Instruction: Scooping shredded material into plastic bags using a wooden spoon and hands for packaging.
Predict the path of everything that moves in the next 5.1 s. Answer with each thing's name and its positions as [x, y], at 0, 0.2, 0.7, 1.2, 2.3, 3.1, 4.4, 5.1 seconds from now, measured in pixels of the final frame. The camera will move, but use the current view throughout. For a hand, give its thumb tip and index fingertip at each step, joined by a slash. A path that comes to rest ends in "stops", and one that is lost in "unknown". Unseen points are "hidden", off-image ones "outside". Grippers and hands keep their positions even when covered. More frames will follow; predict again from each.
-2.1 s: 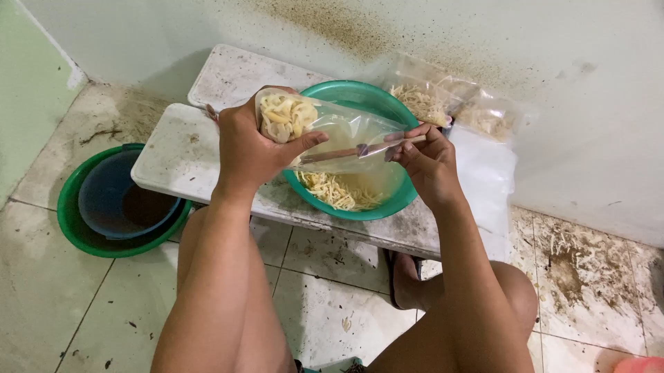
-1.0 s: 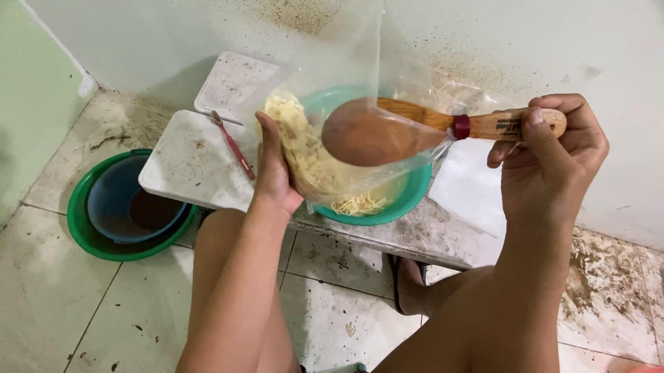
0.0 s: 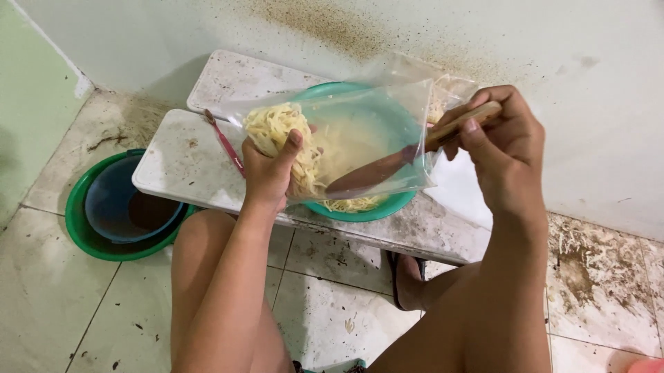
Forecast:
wooden spoon: [410, 154] [399, 157] [397, 139] [401, 141] [364, 141] [364, 139] [407, 158] [410, 173]
clear plastic bag of yellow shreds: [322, 147] [319, 148] [315, 142] [314, 141] [305, 121] [319, 112] [283, 107] [345, 123]
left hand: [298, 130]/[301, 130] [294, 130]/[305, 131] [280, 124]/[296, 129] [279, 122]/[297, 126] [311, 121]/[275, 104] [346, 121]/[302, 80] [217, 119]/[255, 98] [274, 132]/[305, 125]
right hand: [463, 121]/[470, 111] [450, 120]/[456, 111] [460, 110]/[468, 103] [462, 111]/[470, 105] [423, 139]/[422, 133] [413, 146]/[412, 141] [453, 160]/[453, 147] [349, 162]/[375, 124]

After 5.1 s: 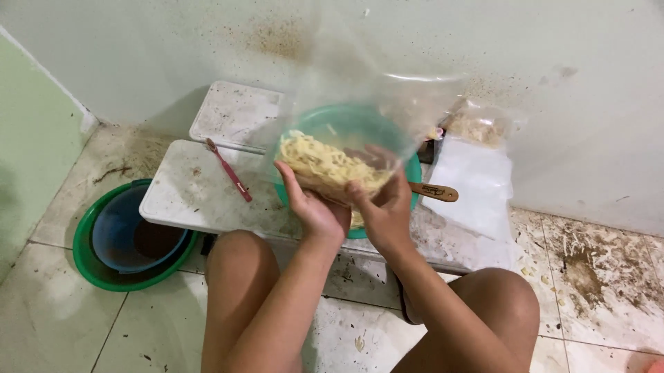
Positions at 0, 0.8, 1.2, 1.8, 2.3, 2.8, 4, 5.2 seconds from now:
clear plastic bag of yellow shreds: [340, 145] [402, 160] [383, 159] [410, 182] [461, 233] [455, 267] [463, 253] [456, 254]
left hand: [274, 159]/[303, 148] [380, 188]/[365, 161] [349, 162]/[332, 169] [377, 188]/[350, 201] [440, 236]/[413, 244] [430, 268]/[416, 272] [433, 255]/[423, 262] [423, 283]/[448, 255]
right hand: [345, 182]/[368, 145] [430, 146]/[429, 149] [395, 161]/[399, 153] [441, 191]/[438, 199] [495, 238]/[487, 244] [491, 260]/[482, 269] [499, 255]/[488, 272] [484, 265]/[480, 281]

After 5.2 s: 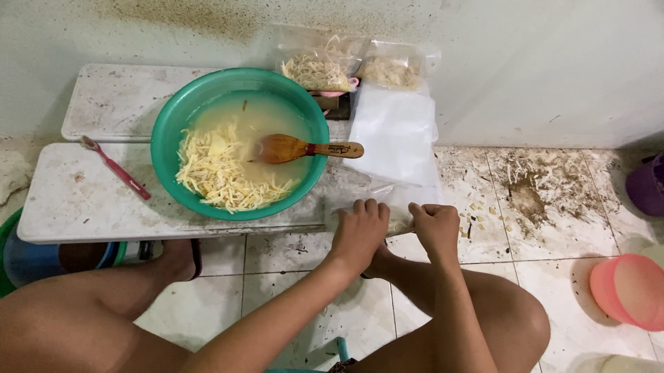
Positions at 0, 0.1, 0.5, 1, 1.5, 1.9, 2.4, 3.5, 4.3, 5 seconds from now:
clear plastic bag of yellow shreds: [386, 207] [384, 207] [385, 208] [424, 84] [399, 60] [395, 67] [394, 72] [393, 72] [385, 79] [385, 79]
left hand: [358, 243]/[376, 210] [360, 232]/[374, 207] [363, 223]/[372, 205] [409, 118]/[417, 82] [373, 184]/[379, 155] [372, 180]/[385, 163] [376, 170]/[384, 163] [383, 209]/[401, 187] [229, 135]/[224, 132] [216, 152]/[234, 149]
right hand: [415, 212]/[411, 229] [412, 208]/[413, 226] [391, 231]/[383, 194] [442, 114]/[437, 102] [418, 84]/[415, 73] [412, 87]/[411, 74] [412, 90]/[410, 76] [397, 86]/[380, 65] [383, 148]/[378, 131] [408, 197]/[410, 185]

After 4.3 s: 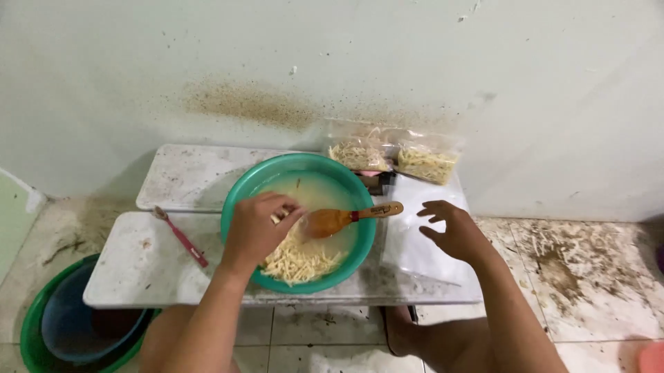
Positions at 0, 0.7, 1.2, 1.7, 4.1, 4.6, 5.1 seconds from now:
left hand: [304, 211]/[299, 209] [280, 223]/[297, 222] [311, 235]/[306, 225] [318, 229]/[318, 209] [320, 232]/[327, 207] stops
right hand: [424, 232]/[418, 215] [449, 280]/[449, 268] [401, 275]/[416, 253] [400, 284]/[414, 235] unknown

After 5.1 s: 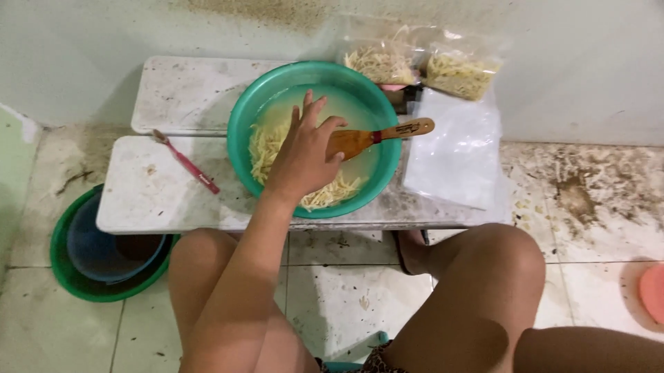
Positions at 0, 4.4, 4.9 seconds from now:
empty clear plastic bag: hidden [375, 90] [398, 76]
right hand: outside/[636, 66] [411, 114]/[400, 102] [449, 115]/[436, 101]

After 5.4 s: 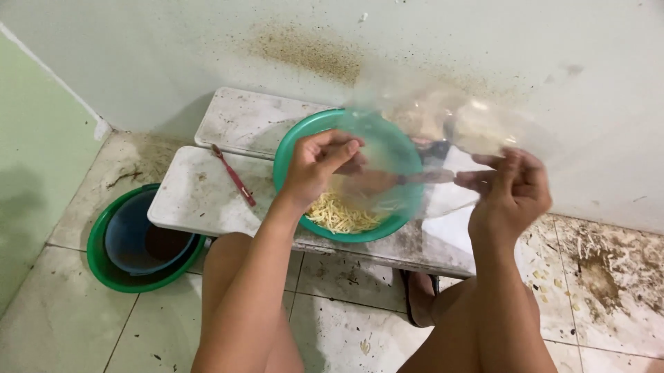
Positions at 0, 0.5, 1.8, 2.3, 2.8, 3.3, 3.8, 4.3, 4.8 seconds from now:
empty clear plastic bag: [431, 145] [342, 158] [374, 213] [296, 141] [342, 170] [365, 147] [368, 122] [349, 162] [179, 134]
left hand: [357, 145]/[362, 142] [298, 165]/[295, 168] [368, 202]/[367, 199] [273, 183]/[268, 186] [369, 211]/[370, 220] [382, 238]/[381, 208] [377, 172]/[380, 168] [348, 164]/[342, 179] [167, 123]/[169, 126]
right hand: [511, 157]/[503, 153] [404, 181]/[407, 169] [383, 200]/[403, 167] [415, 192]/[411, 186] [407, 195]/[383, 176] [412, 181]/[403, 163] [417, 172]/[411, 143] [389, 178]/[401, 155] [419, 181]/[436, 164]

